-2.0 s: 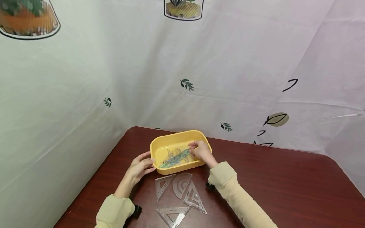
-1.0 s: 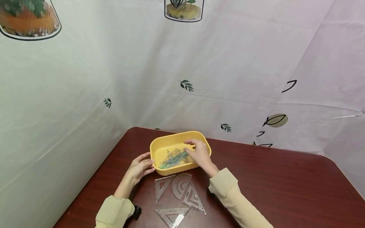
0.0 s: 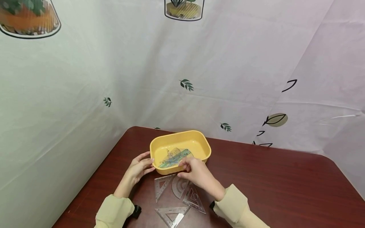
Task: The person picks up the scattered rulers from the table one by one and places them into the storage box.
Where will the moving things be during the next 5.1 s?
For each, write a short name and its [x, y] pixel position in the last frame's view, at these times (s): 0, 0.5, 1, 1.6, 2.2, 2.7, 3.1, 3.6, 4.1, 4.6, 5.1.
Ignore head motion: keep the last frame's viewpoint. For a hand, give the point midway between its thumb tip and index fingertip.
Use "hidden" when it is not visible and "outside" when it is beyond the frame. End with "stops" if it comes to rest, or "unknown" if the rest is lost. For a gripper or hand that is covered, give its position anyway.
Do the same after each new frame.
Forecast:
clear plastic triangle ruler: [173, 216] [173, 216] [173, 216] [171, 217] [170, 217] [169, 218] [169, 218] [169, 214] [169, 204] [169, 187] [172, 170]
right hand: [176, 174] [175, 197] [170, 216] [171, 225] [172, 225] [173, 225] [174, 223] [173, 218] [171, 207] [170, 189] [170, 174]

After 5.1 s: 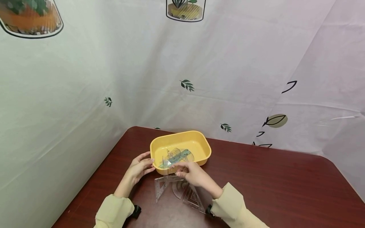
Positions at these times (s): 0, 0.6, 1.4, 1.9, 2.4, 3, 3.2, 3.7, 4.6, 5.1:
clear plastic triangle ruler: [172, 170] [172, 158] [174, 150] [174, 156] [173, 158] stops
right hand: [170, 174] [173, 160] [175, 151] [174, 155] [175, 157] [174, 156] [175, 153] [178, 149] [180, 174] [178, 183]

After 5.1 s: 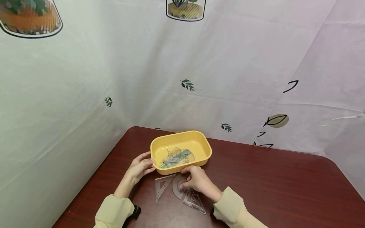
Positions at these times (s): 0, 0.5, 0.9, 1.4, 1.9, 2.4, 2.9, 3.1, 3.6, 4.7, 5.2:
clear plastic protractor: [180, 185] [180, 186] [181, 190] [182, 190] [183, 191] [183, 189] [181, 187] [180, 185] [176, 175] [173, 151] [171, 156]
right hand: [178, 183] [179, 187] [180, 191] [181, 192] [184, 192] [181, 189] [182, 180] [181, 180] [177, 172] [177, 150] [175, 155]

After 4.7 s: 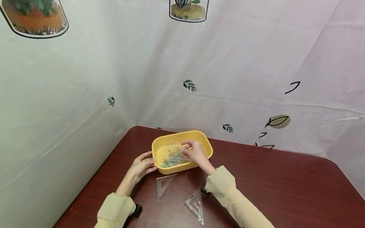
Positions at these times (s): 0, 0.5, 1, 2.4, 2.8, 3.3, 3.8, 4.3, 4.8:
clear plastic protractor: [175, 150] [173, 155] [172, 157] stops
clear plastic triangle ruler: [163, 185] [163, 185] [163, 185] [163, 185] [163, 185] [163, 185] [163, 187] [165, 192] [166, 192]
right hand: [178, 149] [176, 154] [175, 156] [163, 169] [159, 181] [158, 193] [159, 196] [160, 197] [162, 195]

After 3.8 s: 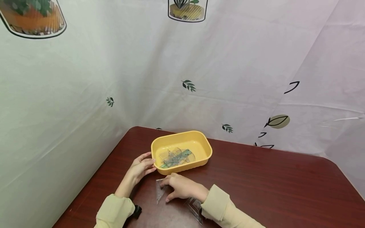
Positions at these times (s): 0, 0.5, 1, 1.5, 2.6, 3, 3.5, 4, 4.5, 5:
clear plastic triangle ruler: [163, 187] [164, 192] [165, 193] [165, 194] [165, 191] [165, 185] [170, 167] [174, 157] stops
right hand: [158, 197] [159, 198] [162, 196] [164, 197] [168, 187] [168, 181] [173, 165] [177, 155] [180, 154] [181, 153]

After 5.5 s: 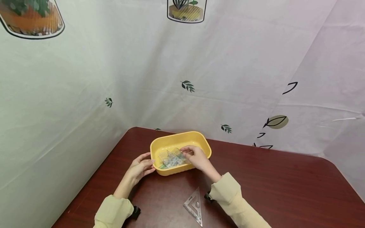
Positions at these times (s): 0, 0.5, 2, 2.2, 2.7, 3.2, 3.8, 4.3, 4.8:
clear plastic triangle ruler: [193, 206] [193, 206] [193, 206] [193, 206] [191, 208] [191, 208] [189, 196] [181, 181] hidden
right hand: [179, 154] [182, 168] [188, 211] [189, 212] [189, 205] [190, 202] [187, 191] [183, 173] unknown

